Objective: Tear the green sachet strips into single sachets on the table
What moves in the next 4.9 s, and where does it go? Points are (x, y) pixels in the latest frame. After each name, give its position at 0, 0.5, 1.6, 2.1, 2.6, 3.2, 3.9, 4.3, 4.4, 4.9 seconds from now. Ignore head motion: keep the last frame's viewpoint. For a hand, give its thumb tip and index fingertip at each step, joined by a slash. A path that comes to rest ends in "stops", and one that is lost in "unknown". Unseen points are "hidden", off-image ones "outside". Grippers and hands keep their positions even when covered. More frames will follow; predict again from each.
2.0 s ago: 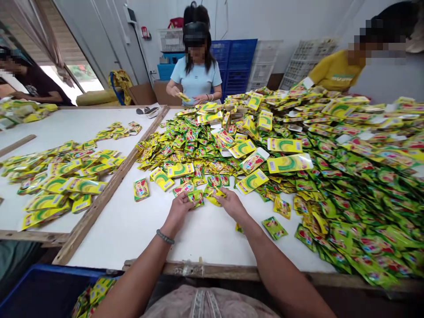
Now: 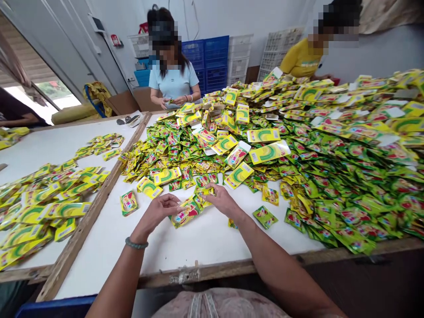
yellow printed carton: (129, 203) (129, 203) (129, 203) (129, 203) (129, 203) (129, 203) (129, 203) (128, 196) (127, 199) (155, 207)
bunch of green and yellow sachets: hidden hidden hidden hidden (201, 192) (208, 188) (192, 199) (201, 194) (198, 197) (196, 200)
left hand: (184, 209)/(181, 204) (194, 209)/(193, 206) (190, 206)/(191, 203) (191, 205)/(191, 201) unknown
right hand: (203, 195)/(205, 191) (202, 201)/(203, 197) (199, 196)/(201, 199) (193, 200)/(193, 193) (204, 201)/(197, 190) (206, 186)/(208, 183) (194, 195)/(196, 191) (197, 192)/(199, 188) (196, 193)/(198, 189) (193, 198)/(194, 190)

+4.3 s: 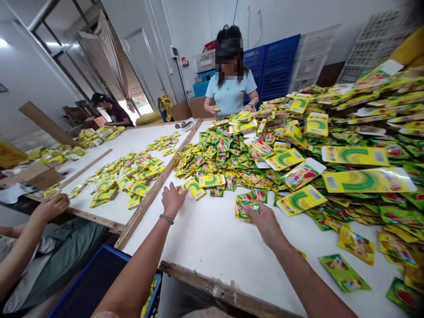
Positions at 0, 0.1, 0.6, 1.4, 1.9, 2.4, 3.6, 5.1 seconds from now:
yellow printed carton: (178, 190) (176, 192) (198, 207) (224, 223) (217, 227) hidden (119, 205) (119, 205)
yellow printed carton: (211, 180) (211, 180) (211, 180) (211, 180) (211, 180) (211, 180) (211, 180) (250, 230)
left hand: (190, 192)/(176, 185) (186, 195)/(168, 187) (203, 214)/(198, 210) (231, 222)/(231, 216) (228, 220)/(228, 215) (173, 186)/(166, 182) (257, 220)/(251, 216) (261, 237)/(255, 228)
right hand: (243, 205)/(244, 202) (242, 206)/(243, 202) (238, 210)/(239, 203) (241, 212)/(239, 208) (226, 217)/(224, 211) (273, 213)/(268, 204) (260, 215)/(264, 219) (260, 211)/(263, 214)

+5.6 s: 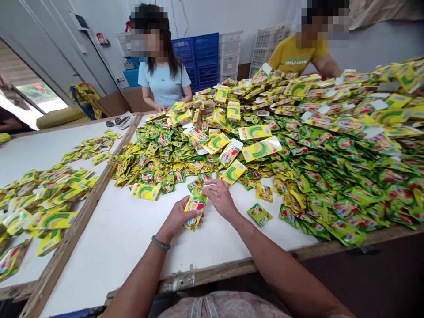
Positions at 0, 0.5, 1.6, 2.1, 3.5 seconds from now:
bunch of green and yellow sachets: hidden hidden hidden (203, 181) (191, 193)
left hand: (202, 211)/(200, 203) (198, 210)/(196, 204) (97, 202)/(86, 202) (198, 188)/(194, 181) (148, 176)/(131, 179)
right hand: (202, 190)/(201, 192) (192, 200)/(193, 202) unknown

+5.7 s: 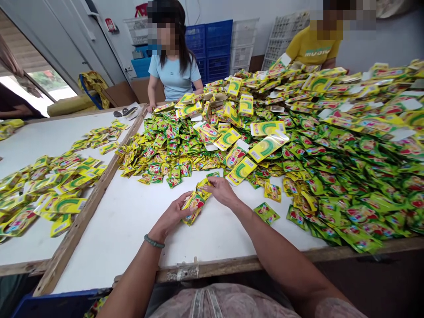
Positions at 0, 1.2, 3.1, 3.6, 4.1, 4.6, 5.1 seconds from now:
yellow printed carton: (193, 206) (187, 207) hidden (54, 216) (54, 216) (54, 216) hidden
bunch of green and yellow sachets: hidden hidden hidden hidden (153, 190) (188, 196) (189, 194)
left hand: (198, 208)/(197, 192) (193, 205)/(193, 195) (88, 186)/(69, 187) (143, 178)/(136, 177) (158, 187)/(154, 185) (193, 197)/(190, 196) (187, 195)/(186, 198)
right hand: (202, 186)/(205, 189) (196, 196)/(194, 195) (172, 181)/(168, 176) (172, 192)/(164, 193) (203, 183)/(200, 177) (205, 183)/(205, 180) (189, 190)/(190, 190)

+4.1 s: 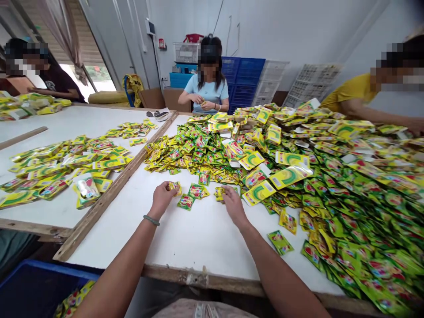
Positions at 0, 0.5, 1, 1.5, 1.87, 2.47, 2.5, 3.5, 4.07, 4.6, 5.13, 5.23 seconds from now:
yellow printed carton: (256, 177) (256, 177) (256, 177) (256, 177) (256, 177) (256, 177) (256, 177) (222, 194) (232, 210) (233, 209) (231, 208) (230, 208)
yellow printed carton: (259, 193) (259, 193) (259, 193) (259, 193) (259, 193) (257, 193) (260, 193) (263, 205) stops
bunch of green and yellow sachets: (175, 188) (208, 202) (211, 201) (218, 201) (215, 196) (246, 190) (246, 190) (225, 216) (241, 201) (237, 200) hidden hidden
left hand: (181, 187)/(177, 184) (214, 205)/(209, 203) (210, 202)/(206, 204) (200, 189)/(194, 185) (214, 194)/(208, 193) (253, 196)/(243, 190) (257, 198)/(246, 191) (223, 199)/(220, 194) (230, 207)/(228, 205) (231, 208)/(229, 202) (229, 207)/(228, 200) (228, 207)/(226, 201)
right hand: (223, 195)/(221, 188) (224, 195)/(224, 192) (213, 197)/(211, 198) (219, 198)/(220, 197) unknown

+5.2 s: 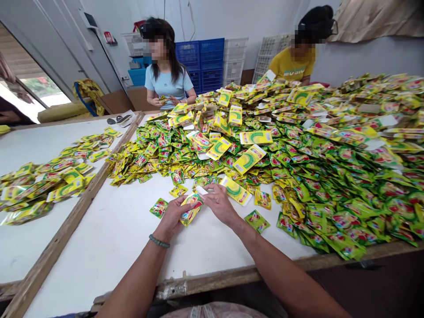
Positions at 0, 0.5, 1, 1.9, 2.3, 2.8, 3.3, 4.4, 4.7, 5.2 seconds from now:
yellow printed carton: (191, 208) (186, 220) (12, 234) (12, 234) (12, 234) (12, 234) hidden hidden hidden hidden
yellow printed carton: (237, 191) (237, 191) (237, 191) (237, 191) (237, 191) (237, 191) (219, 175) (204, 195) (197, 195) (194, 207)
bunch of green and yellow sachets: hidden hidden (199, 191) (186, 203) (189, 205) (192, 202) (205, 184) (231, 172) (223, 174) (208, 187)
left hand: (197, 204)/(197, 198) (194, 208)/(195, 206) (124, 194)/(117, 193) unknown
right hand: (201, 198)/(198, 200) (193, 206)/(190, 211) (198, 182)/(199, 181) (190, 196)/(190, 195) (189, 202)/(193, 198) (188, 199)/(190, 200) (219, 177)/(221, 177) (227, 170)/(230, 168) (219, 174)/(219, 172) (204, 189)/(203, 185)

